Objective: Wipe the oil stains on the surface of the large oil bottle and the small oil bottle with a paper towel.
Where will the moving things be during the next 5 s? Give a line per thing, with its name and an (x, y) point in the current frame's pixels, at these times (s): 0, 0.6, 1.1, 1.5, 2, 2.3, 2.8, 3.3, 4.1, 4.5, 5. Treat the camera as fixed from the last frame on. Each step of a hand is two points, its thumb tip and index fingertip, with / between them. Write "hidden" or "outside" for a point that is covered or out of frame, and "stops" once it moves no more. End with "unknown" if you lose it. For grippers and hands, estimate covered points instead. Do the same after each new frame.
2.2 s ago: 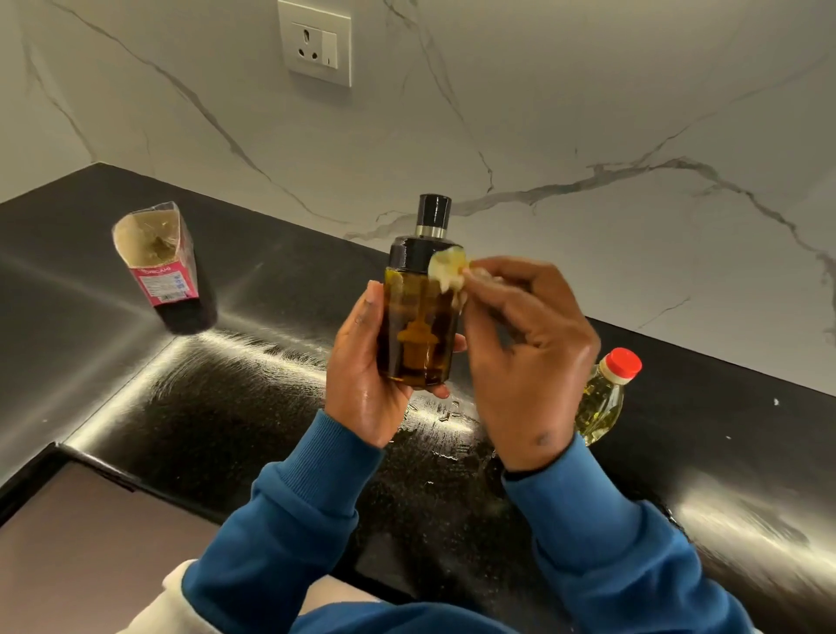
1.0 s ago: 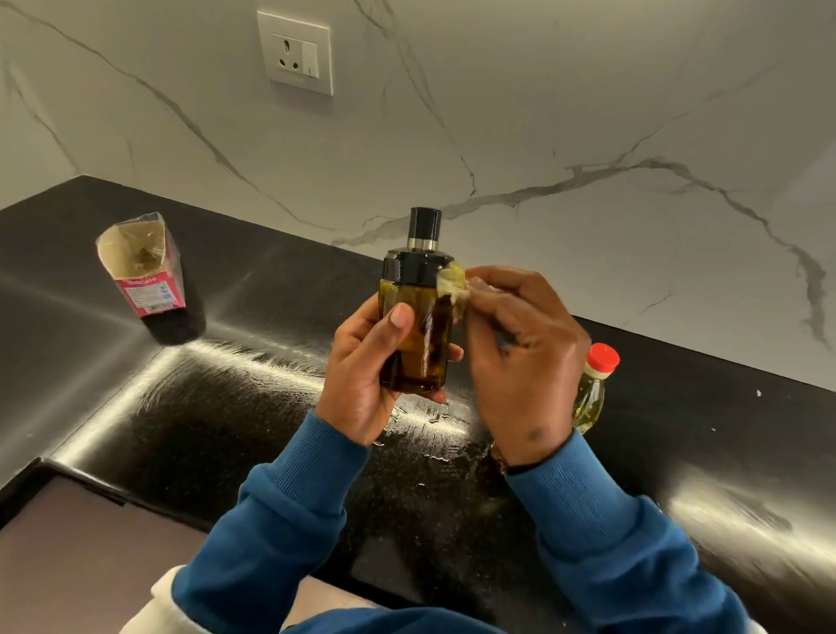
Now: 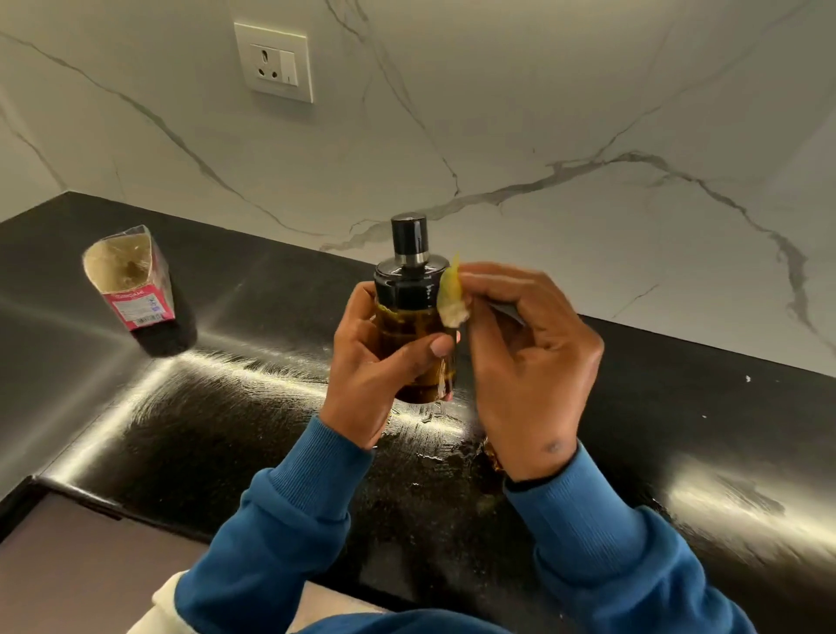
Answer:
small amber oil spray bottle with black cap: (415, 318) (416, 311) (417, 304) (430, 307) (463, 299) (458, 285) (453, 304) (470, 297) (471, 307) (472, 294) (483, 299)
small oil-stained paper towel wad: (452, 297) (425, 315) (426, 346) (471, 306) (510, 298) (511, 294) (505, 331) (513, 296) (527, 320) (517, 272) (517, 242)
left hand: (451, 334)/(417, 283) (413, 305)/(409, 285) (409, 300)/(403, 269) (477, 332)/(439, 277) (500, 334)/(469, 277) (514, 324)/(459, 256) (513, 333)/(463, 271) (524, 319)/(466, 266) (528, 306)/(466, 279) (519, 284)/(461, 263) (535, 292)/(455, 270)
right hand: (470, 296)/(468, 282) (457, 316)/(451, 306) (441, 355)/(447, 342) (480, 323)/(480, 306) (518, 299)/(518, 271) (504, 328)/(504, 300) (503, 346)/(513, 316) (511, 323)/(523, 298) (525, 355)/(535, 341) (517, 309)/(519, 297) (524, 281)/(523, 269)

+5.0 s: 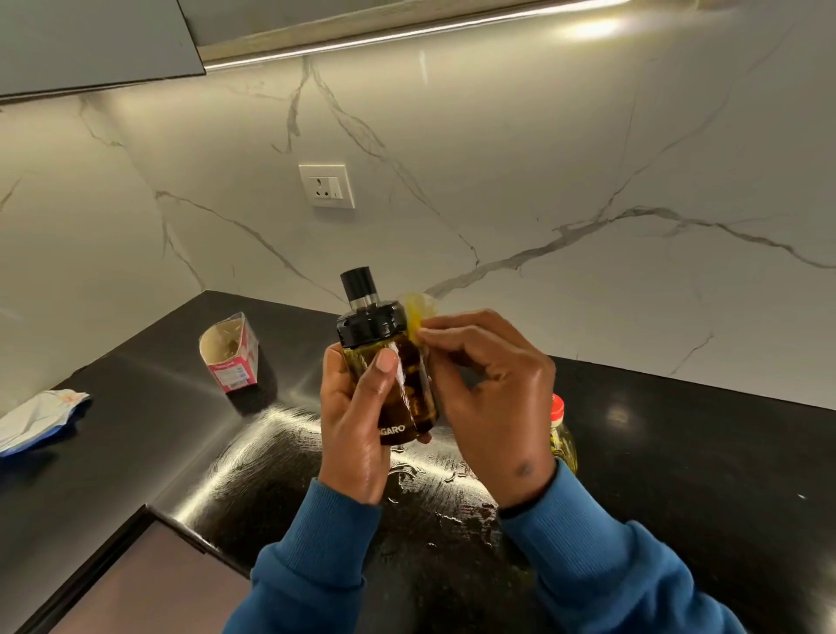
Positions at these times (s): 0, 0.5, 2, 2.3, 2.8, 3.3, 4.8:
small amber oil spray bottle with black cap: (384, 362) (384, 356) (366, 357) (406, 364) (374, 363) (371, 359) (392, 366)
small oil-stained paper towel wad: (418, 315) (399, 326) (414, 370) (438, 310) (406, 332) (413, 373) (418, 298)
left hand: (394, 356)/(384, 339) (348, 337)/(391, 330) (397, 365)/(377, 336) (433, 379)/(423, 345) (401, 349)/(384, 332) (340, 342)/(384, 326) (432, 386)/(409, 345)
right hand: (430, 345)/(424, 336) (410, 350)/(401, 347) (417, 381)/(417, 372) (446, 319)/(441, 305) (416, 358)/(406, 338) (413, 394)/(410, 385) (435, 316)/(428, 304)

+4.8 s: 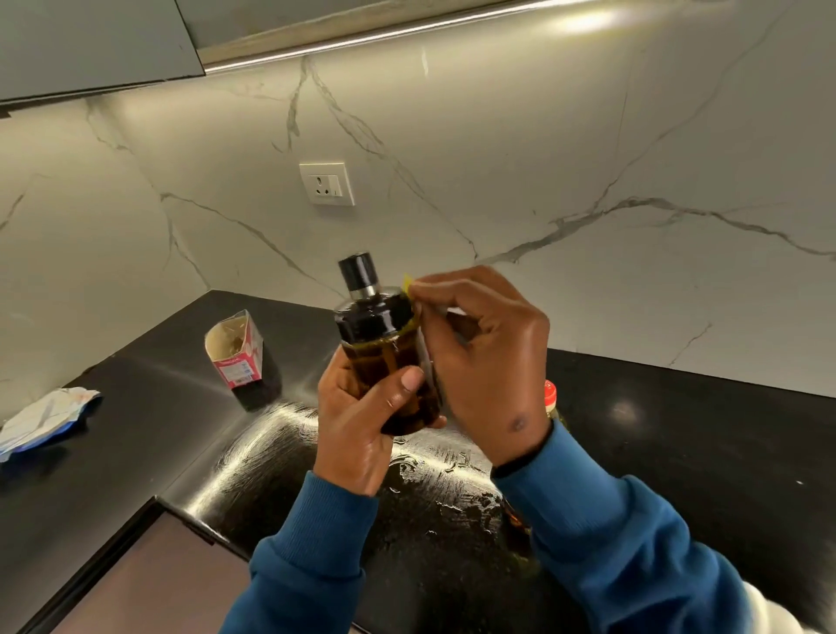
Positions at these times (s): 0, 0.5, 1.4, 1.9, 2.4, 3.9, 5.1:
small amber oil spray bottle with black cap: (385, 352) (366, 349) (390, 380) (394, 380) (378, 375) (386, 345) (396, 352)
small oil-stained paper towel wad: (409, 285) (411, 301) (414, 326) (423, 330) (414, 354) (419, 332) (416, 311)
left hand: (423, 367)/(403, 332) (405, 382)/(382, 332) (428, 422)/(395, 347) (431, 420)/(380, 328) (417, 408)/(366, 326) (408, 368)/(379, 336) (428, 385)/(405, 339)
right hand: (426, 302)/(419, 290) (422, 359)/(413, 347) (424, 334)/(416, 320) (437, 339)/(430, 324) (427, 369)/(419, 356) (427, 326)/(423, 310) (430, 318)/(423, 307)

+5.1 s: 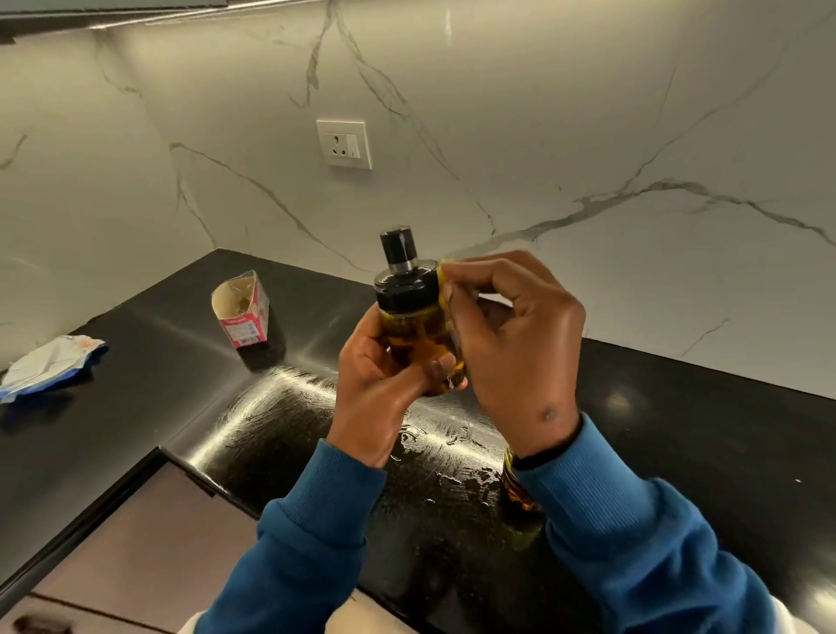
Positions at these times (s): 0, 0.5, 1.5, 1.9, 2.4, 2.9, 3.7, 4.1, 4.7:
small amber oil spray bottle with black cap: (417, 319) (371, 328) (324, 312) (311, 303) (317, 308) (303, 309) (297, 306) (303, 304) (302, 314)
small oil-stained paper towel wad: (443, 277) (407, 313) (356, 324) (351, 322) hidden hidden (336, 320) (345, 330) (338, 327)
left hand: (448, 354)/(425, 306) (401, 359)/(378, 304) (346, 345)/(314, 272) (336, 340)/(305, 267) (336, 341)/(319, 285) (322, 326)/(303, 288) (295, 306)/(312, 284) (324, 329)/(314, 286) (330, 342)/(307, 299)
right hand: (457, 285)/(451, 273) (410, 330)/(405, 317) (365, 328)/(352, 315) (357, 328)/(346, 315) (364, 328)/(353, 312) (348, 314)/(335, 298) (339, 332)/(332, 318) (350, 333)/(338, 317) (345, 338)/(337, 326)

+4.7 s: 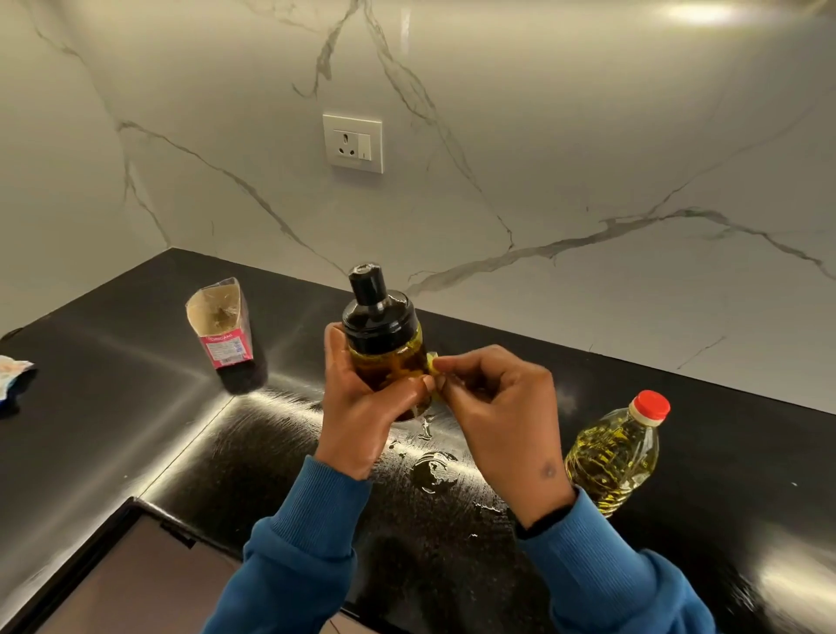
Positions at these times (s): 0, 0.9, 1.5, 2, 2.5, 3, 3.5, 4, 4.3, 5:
small amber oil spray bottle with black cap: (387, 349) (396, 350) (392, 337) (397, 340) (416, 369) (420, 380) (470, 421) (482, 429) (484, 413) (483, 400)
small oil-stained paper towel wad: (431, 363) (442, 361) (439, 369) (443, 358) (451, 337) (448, 471) (464, 512) (472, 507) (472, 481) (471, 468)
left hand: (429, 384)/(385, 329) (438, 385)/(386, 327) (421, 365)/(387, 311) (433, 374)/(388, 314) (422, 392)/(423, 350) (448, 415)/(422, 365) (479, 462)/(475, 416) (493, 461)/(492, 414) (497, 439)/(488, 400) (494, 421)/(481, 384)
right hand: (437, 376)/(434, 364) (445, 361)/(438, 347) (445, 370)/(440, 359) (446, 364)/(438, 351) (457, 342)/(454, 325) (448, 467)/(446, 419) (468, 504)/(471, 435) (484, 502)/(486, 435) (487, 476)/(483, 428) (474, 450)/(482, 412)

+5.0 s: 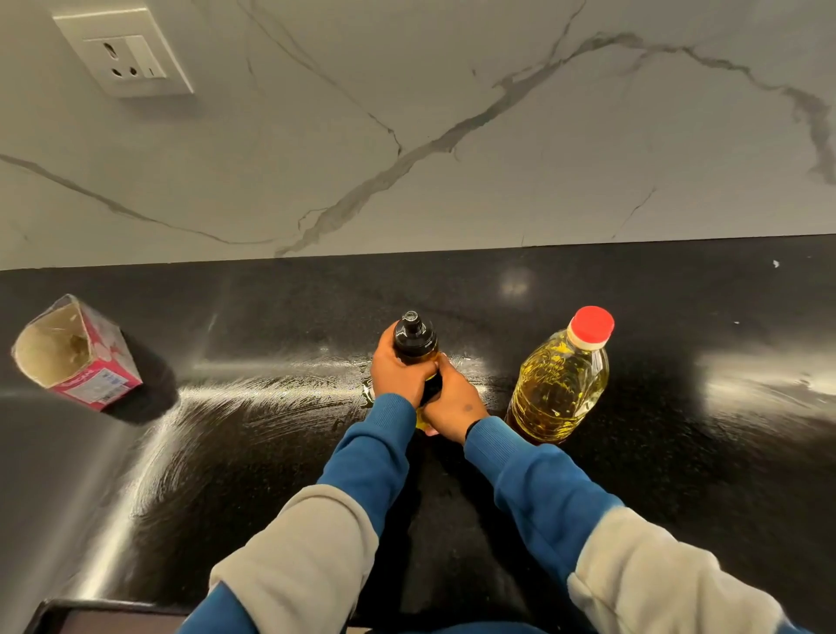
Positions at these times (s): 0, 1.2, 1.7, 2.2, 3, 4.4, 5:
small oil-stained paper towel wad: (423, 425) (603, 353) (584, 316) (606, 296) (590, 380) (567, 384) (568, 388)
left hand: (435, 365)/(411, 328) (563, 352)/(546, 337) (610, 338)/(576, 309) (608, 328)/(589, 328) (594, 326)/(585, 312) (588, 295)/(561, 303) (582, 296)/(567, 303)
right hand: (421, 405)/(420, 359) (612, 390)/(611, 353) (616, 330)/(613, 311) (620, 310)/(620, 292) (593, 393)/(592, 386) (574, 392)/(567, 384) (574, 402)/(564, 400)

